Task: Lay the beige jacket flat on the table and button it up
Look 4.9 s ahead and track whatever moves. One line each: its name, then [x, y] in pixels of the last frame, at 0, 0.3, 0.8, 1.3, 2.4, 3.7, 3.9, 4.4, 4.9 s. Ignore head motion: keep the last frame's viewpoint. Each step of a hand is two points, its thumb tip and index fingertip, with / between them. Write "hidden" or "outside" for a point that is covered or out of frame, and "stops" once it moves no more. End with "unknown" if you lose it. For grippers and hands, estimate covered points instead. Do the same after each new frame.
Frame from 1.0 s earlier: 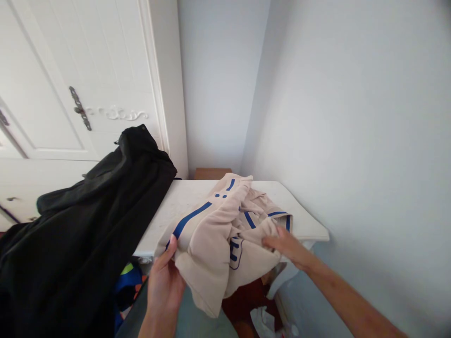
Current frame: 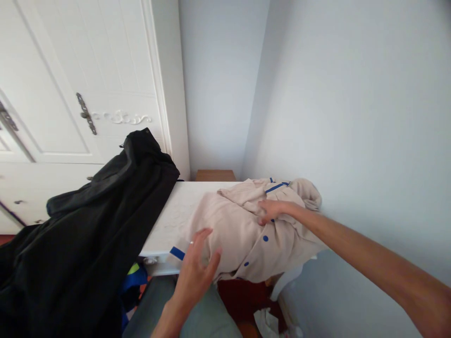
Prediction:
beige jacket with blue trim: [254, 230] [255, 235] [250, 235] [250, 236] [246, 232] [223, 228] stops
left hand: [217, 246]/[211, 230] [221, 222]/[214, 209] [213, 233]/[205, 222] [211, 233]/[204, 222] [205, 237]/[200, 227] [184, 225]/[173, 220] [177, 230]/[173, 223] [215, 301]/[214, 291] [214, 294]/[215, 292]
right hand: [260, 224]/[256, 205] [261, 213]/[253, 198] unknown

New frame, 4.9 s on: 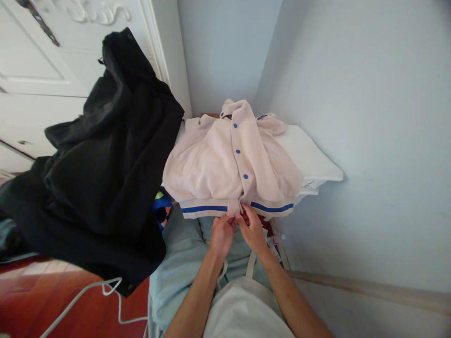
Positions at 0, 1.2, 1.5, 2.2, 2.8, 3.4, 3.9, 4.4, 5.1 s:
left hand: [231, 213]/[231, 211] [242, 216]/[237, 214] [239, 215]/[237, 211] [243, 217]/[239, 210] [240, 213]/[233, 206] [226, 215]/[226, 210] [231, 202]/[229, 196] [240, 187]/[234, 188] [220, 192]/[219, 194]
right hand: [237, 215]/[239, 204] [250, 211]/[246, 216] [250, 209]/[245, 216] [245, 211]/[244, 206] [254, 209]/[247, 209] [262, 204]/[258, 202] [235, 187]/[239, 178] [242, 189]/[237, 194] [264, 185]/[255, 188]

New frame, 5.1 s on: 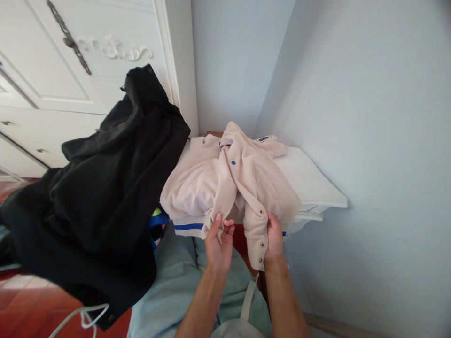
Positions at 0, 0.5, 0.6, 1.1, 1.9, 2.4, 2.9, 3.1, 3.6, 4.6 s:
left hand: [220, 215]/[219, 216] [255, 249]/[266, 244] [259, 241]/[271, 238] [246, 190]/[237, 185] [234, 184]/[236, 188] [227, 176]/[230, 185] [234, 177]/[228, 189] [238, 167]/[235, 171] [248, 166]/[236, 163] [237, 161]/[237, 165]
right hand: [265, 210]/[256, 211] [260, 199]/[264, 192] [248, 192]/[250, 184] [241, 181]/[242, 185] [239, 176]/[240, 184] [259, 170]/[253, 174] [266, 167]/[268, 168] [253, 159]/[255, 156] [242, 161]/[242, 163] [243, 156]/[243, 160]

